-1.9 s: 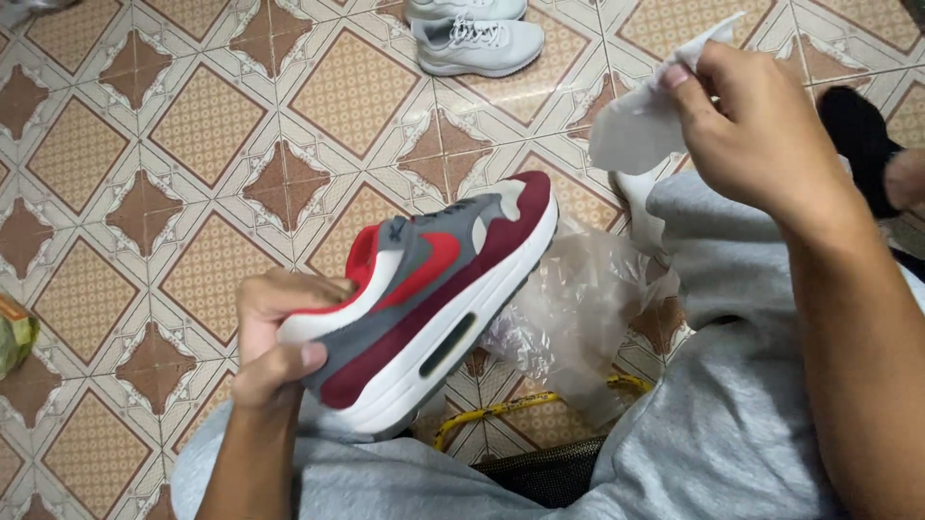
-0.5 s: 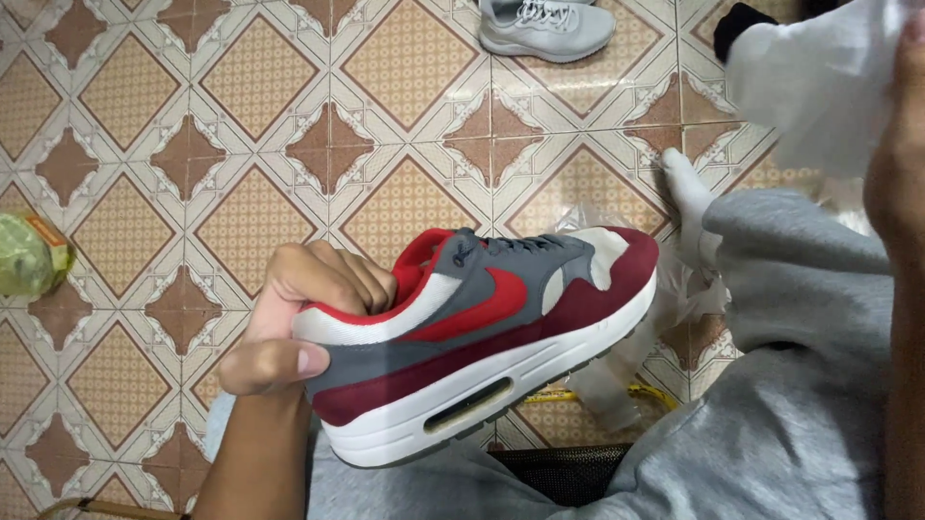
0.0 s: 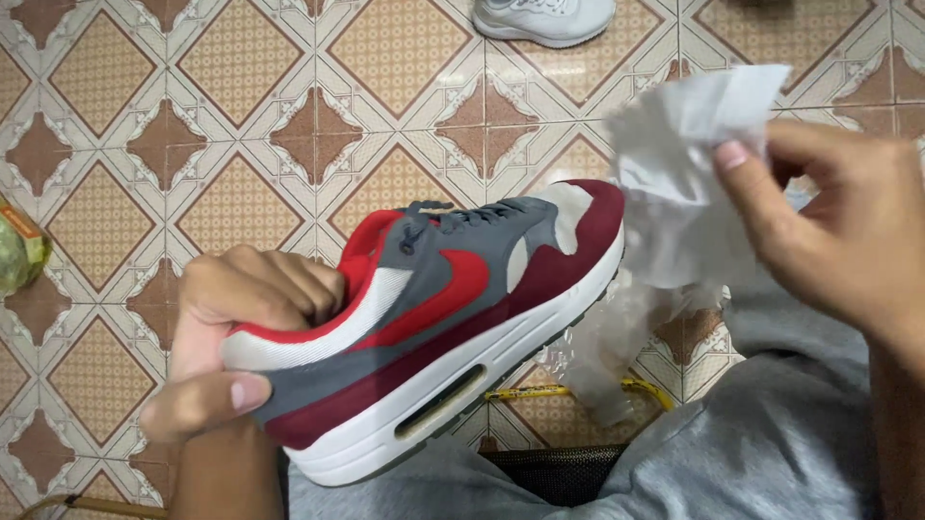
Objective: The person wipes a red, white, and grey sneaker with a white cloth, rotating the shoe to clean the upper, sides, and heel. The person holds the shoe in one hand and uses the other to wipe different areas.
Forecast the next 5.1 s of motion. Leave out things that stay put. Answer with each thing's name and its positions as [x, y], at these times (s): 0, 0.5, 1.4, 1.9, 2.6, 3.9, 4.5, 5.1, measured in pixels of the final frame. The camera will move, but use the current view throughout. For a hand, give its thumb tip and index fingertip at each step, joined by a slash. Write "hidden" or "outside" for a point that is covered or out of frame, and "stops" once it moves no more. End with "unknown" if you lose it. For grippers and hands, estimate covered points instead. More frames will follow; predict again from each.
red, white and grey sneaker: [434, 329] [422, 321] [423, 321] [437, 315] [441, 316] [448, 315] [445, 323] [445, 295]
white cloth: [687, 173] [615, 201] [567, 210] [543, 221] [523, 235] [513, 290] [505, 315] [491, 369]
left hand: [262, 401]/[264, 377] [248, 384]/[252, 368] [296, 375]/[281, 370] [348, 383]/[319, 385] [380, 371]/[369, 379] [430, 341]/[386, 362] [430, 332]/[367, 353] [453, 319]/[400, 350]
right hand: [722, 144]/[703, 172] [647, 253]/[662, 280] [578, 294]/[607, 321] [562, 313]/[543, 314] [539, 323]/[546, 341] [536, 361]/[562, 381] [531, 384]/[530, 389] [520, 431]/[517, 438]

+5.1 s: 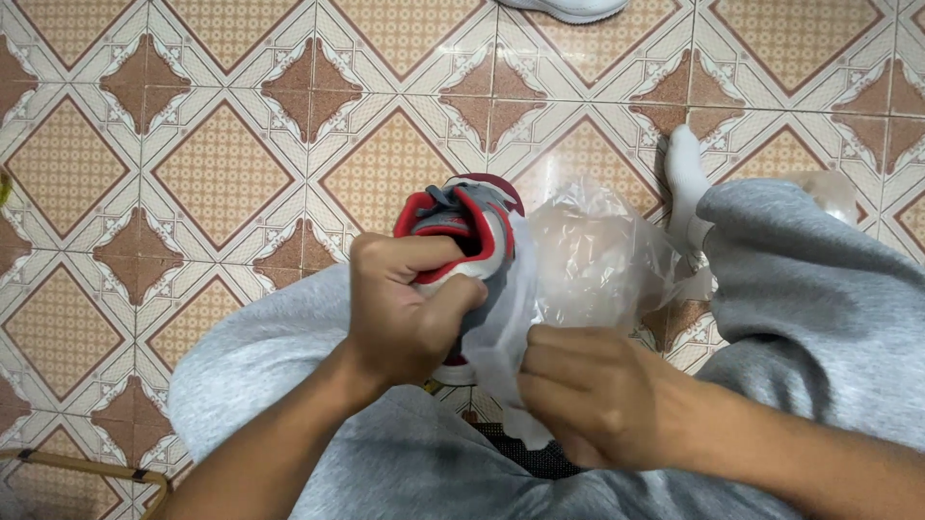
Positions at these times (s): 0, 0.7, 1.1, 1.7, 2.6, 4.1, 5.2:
red, white and grey sneaker: [465, 253] [442, 260] [439, 230] [470, 197] [385, 216] [451, 280] [372, 210]
white cloth: [506, 332] [522, 296] [559, 278] [677, 141] [673, 206] [508, 210] [489, 300]
left hand: [470, 279]/[416, 305] [403, 210]/[358, 259] [398, 169]/[427, 167] [502, 300]/[488, 181] [332, 120]/[362, 119] [415, 175]/[436, 154] [288, 115]/[324, 133]
right hand: [535, 394]/[527, 402] [571, 334]/[582, 362] [599, 265]/[580, 270] [762, 109]/[722, 108] [756, 166]/[684, 125] [518, 297]/[478, 270] [495, 363]/[467, 341]

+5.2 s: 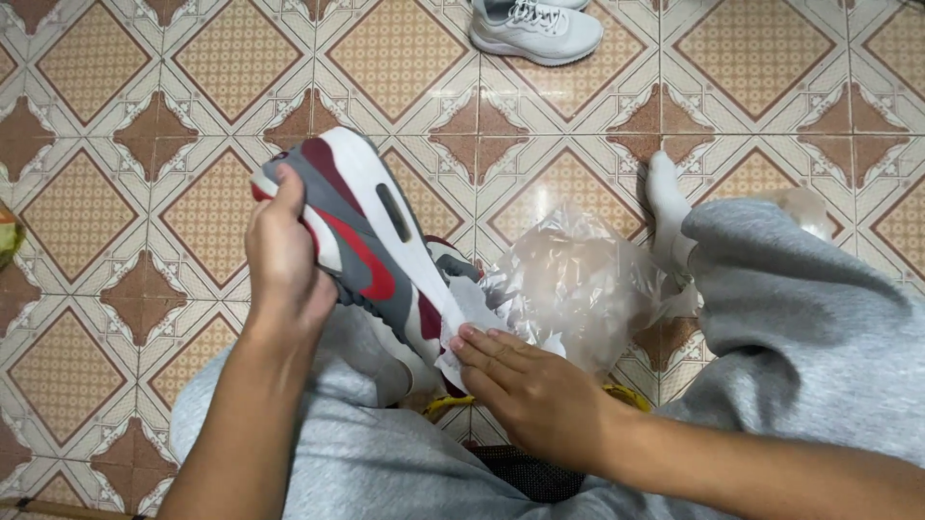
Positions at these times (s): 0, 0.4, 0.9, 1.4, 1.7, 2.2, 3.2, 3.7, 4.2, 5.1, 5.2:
red, white and grey sneaker: [364, 246] [353, 238] [365, 238] [390, 263] [400, 270] [406, 265] [395, 237] [411, 313] [417, 359] [405, 340] [400, 336]
white cloth: [477, 325] [469, 314] [472, 317] [592, 236] [597, 233] [608, 220] [610, 213] [622, 197] [642, 194] [567, 208] [546, 217]
left hand: [287, 164]/[319, 179] [258, 162]/[278, 163] [257, 160]/[274, 168] [305, 165]/[346, 163] [321, 157]/[372, 165] [346, 163]/[384, 182] [371, 207]/[327, 240] [275, 372]/[238, 355] [190, 436]/[189, 372] [266, 374]/[235, 342] [273, 367]/[238, 338]
right hand: [484, 386]/[457, 365] [510, 370]/[464, 351] [507, 355]/[472, 335] [620, 191]/[589, 216] [631, 176]/[597, 192] [643, 167]/[611, 173] [658, 155]/[621, 162] [655, 158]/[630, 168] [681, 150]/[658, 156] [597, 194]/[584, 232] [577, 212]/[575, 251]

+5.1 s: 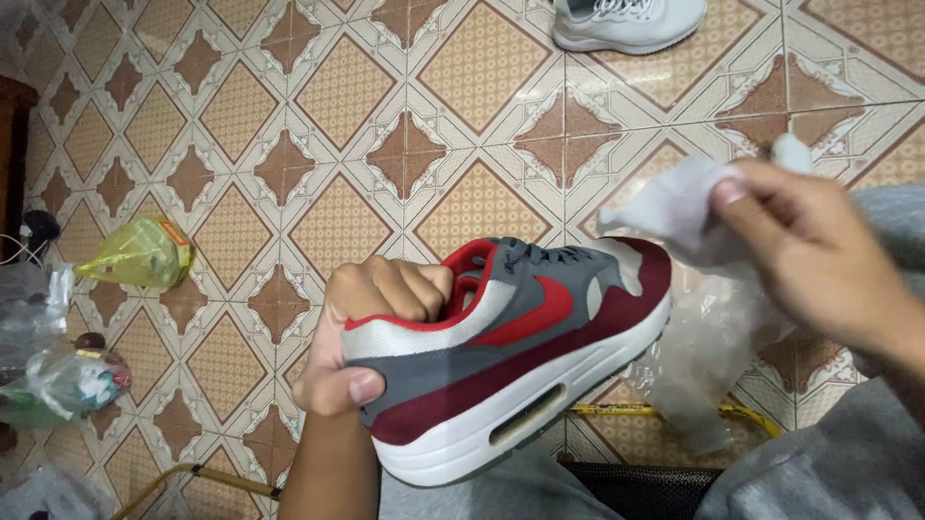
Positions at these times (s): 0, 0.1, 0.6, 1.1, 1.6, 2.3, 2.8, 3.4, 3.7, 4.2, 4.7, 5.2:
red, white and grey sneaker: [506, 354] [502, 350] [501, 338] [518, 309] [533, 305] [534, 291] [541, 293] [530, 295] [528, 301] [527, 305] stops
white cloth: [676, 209] [651, 221] [634, 225] [613, 245] [596, 292] [592, 315] [600, 308] [592, 304] [590, 294] [595, 292] [591, 319] [594, 317]
left hand: [385, 383]/[357, 351] [391, 377]/[360, 348] [413, 365]/[376, 348] [481, 340]/[425, 348] [540, 322]/[472, 333] [531, 283]/[478, 313] [533, 312]/[474, 335] [527, 295]/[476, 326] [524, 291]/[475, 325] [518, 285]/[468, 318] [524, 292]/[477, 323] [527, 281]/[482, 317]
right hand: [713, 192]/[698, 235] [688, 214]/[687, 257] [678, 238]/[686, 271] [625, 282]/[623, 283] [602, 307]/[610, 326] [604, 311]/[598, 327] [609, 302]/[612, 324] [592, 329]/[630, 357] [599, 310]/[605, 328] [586, 315]/[597, 335] [585, 321]/[607, 343] [597, 325]/[611, 346]

